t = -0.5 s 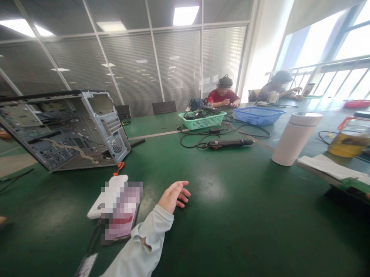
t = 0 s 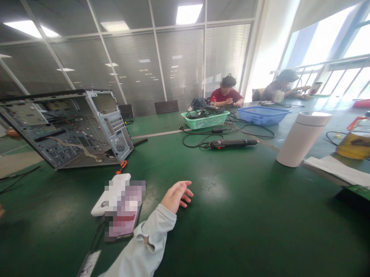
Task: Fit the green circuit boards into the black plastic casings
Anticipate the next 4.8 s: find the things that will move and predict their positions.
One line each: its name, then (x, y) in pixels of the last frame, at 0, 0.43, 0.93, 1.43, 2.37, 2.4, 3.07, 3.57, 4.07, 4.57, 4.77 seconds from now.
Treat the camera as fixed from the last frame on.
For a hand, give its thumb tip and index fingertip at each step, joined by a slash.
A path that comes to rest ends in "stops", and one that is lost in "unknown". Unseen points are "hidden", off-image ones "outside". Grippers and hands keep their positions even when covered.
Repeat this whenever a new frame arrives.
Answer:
green circuit board with small screen: hidden hidden (196, 188) (199, 184) hidden hidden (200, 183) (198, 188) (201, 187) (196, 193) (197, 197)
black plastic casing: (273, 196) (230, 194) (196, 193) (201, 187) (199, 192) (199, 192) (202, 184) (200, 190) (204, 190) (204, 204) (205, 207)
left hand: (187, 183)/(191, 184) (188, 184)/(192, 184) (180, 179)/(186, 182) (188, 188)/(187, 176) (176, 178)/(186, 196) (176, 177)/(186, 195) (189, 189)/(187, 178) (185, 183)/(183, 183) (192, 191)/(188, 191) (187, 189)/(188, 196) (193, 192)/(190, 199)

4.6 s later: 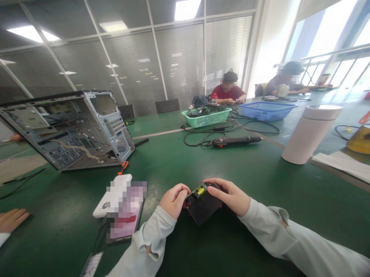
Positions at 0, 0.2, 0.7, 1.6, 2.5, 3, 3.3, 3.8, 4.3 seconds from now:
green circuit board with small screen: (197, 194) (198, 197) (195, 200) (178, 181) (178, 181) (180, 181) (180, 183) (196, 199) (203, 195)
black plastic casing: (205, 206) (206, 210) (206, 214) (212, 188) (224, 191) (272, 195) (298, 197) (364, 202) (364, 202)
left hand: (188, 190)/(189, 196) (194, 193)/(192, 200) (191, 192)/(191, 206) (171, 179)/(183, 186) (172, 178)/(183, 186) (176, 181)/(185, 185) (173, 180)/(185, 188) (188, 187)/(188, 205) (180, 180)/(192, 184)
right hand: (205, 189)/(202, 183) (205, 190)/(202, 186) (204, 193)/(201, 188) (217, 183)/(199, 190) (233, 199)/(226, 178) unknown

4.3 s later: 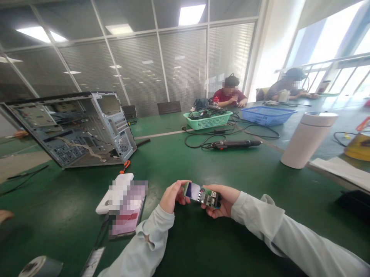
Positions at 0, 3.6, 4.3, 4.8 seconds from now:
green circuit board with small screen: (202, 195) (287, 201) (197, 188) (200, 182)
black plastic casing: (355, 203) (286, 196) (199, 189) (202, 186)
left hand: (181, 179)/(192, 184) (182, 182)/(190, 184) (190, 194)/(189, 177) (192, 202)/(189, 174)
right hand: (202, 188)/(195, 199) (303, 210)/(289, 192) (208, 194)/(199, 180) (209, 190)/(206, 178)

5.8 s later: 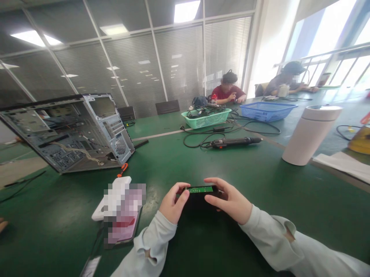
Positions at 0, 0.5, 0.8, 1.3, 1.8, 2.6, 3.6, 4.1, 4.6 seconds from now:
green circuit board with small screen: (201, 189) (201, 188) (197, 188) (196, 199) (175, 183) (177, 183) (185, 192) (199, 212) (203, 194)
black plastic casing: (202, 195) (202, 192) (202, 197) (205, 213) (207, 183) (209, 184) (289, 195) (357, 204) (357, 204)
left hand: (186, 189)/(190, 187) (190, 193)/(188, 189) (187, 187)/(187, 189) (193, 195)/(197, 200) (170, 182)/(182, 182) (170, 182)/(183, 182) (180, 186)/(188, 193) (196, 200)/(192, 208) (176, 181)/(189, 188)
right hand: (205, 197)/(204, 182) (207, 196)/(206, 178) (205, 194)/(204, 182) (203, 196)/(202, 187) (214, 180)/(207, 185) (215, 198)/(212, 179) unknown

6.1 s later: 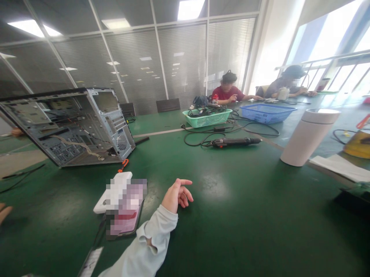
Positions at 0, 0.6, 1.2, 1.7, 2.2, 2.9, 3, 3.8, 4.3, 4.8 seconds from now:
green circuit board with small screen: hidden hidden (218, 193) (193, 187) hidden hidden hidden (200, 181) (200, 184) (199, 201)
black plastic casing: (354, 202) (276, 198) (219, 194) (194, 190) (202, 184) (199, 190) (199, 189) (204, 186) (206, 191) (210, 204)
left hand: (181, 175)/(191, 184) (183, 177)/(191, 184) (181, 178)/(190, 182) (177, 176)/(186, 176) (190, 189)/(189, 176) (180, 177)/(187, 193) (179, 177)/(187, 186) (195, 191)/(188, 186) (192, 187)/(189, 190) (194, 196)/(201, 197)

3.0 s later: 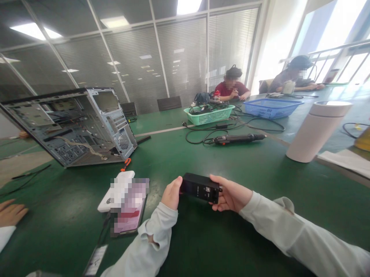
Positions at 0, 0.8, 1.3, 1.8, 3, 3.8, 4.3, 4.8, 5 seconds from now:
green circuit board with small screen: hidden (202, 179) (202, 182) (201, 199) (182, 179) (182, 179) (184, 180) (187, 181) (197, 195)
black plastic casing: (201, 188) (205, 184) (208, 189) (212, 202) (213, 180) (221, 197) (268, 198) (328, 199) (363, 199)
left hand: (181, 175)/(189, 184) (197, 189)/(190, 185) (194, 185)/(191, 188) (196, 195)/(203, 195) (175, 175)/(187, 181) (175, 175)/(188, 180) (178, 175)/(189, 181) (180, 174)/(191, 184) (192, 183)/(195, 199)
right hand: (209, 177)/(208, 191) (212, 178)/(209, 166) (212, 175)/(209, 171) (207, 182)/(205, 180) (219, 180)/(201, 183) (230, 205)/(228, 191) unknown

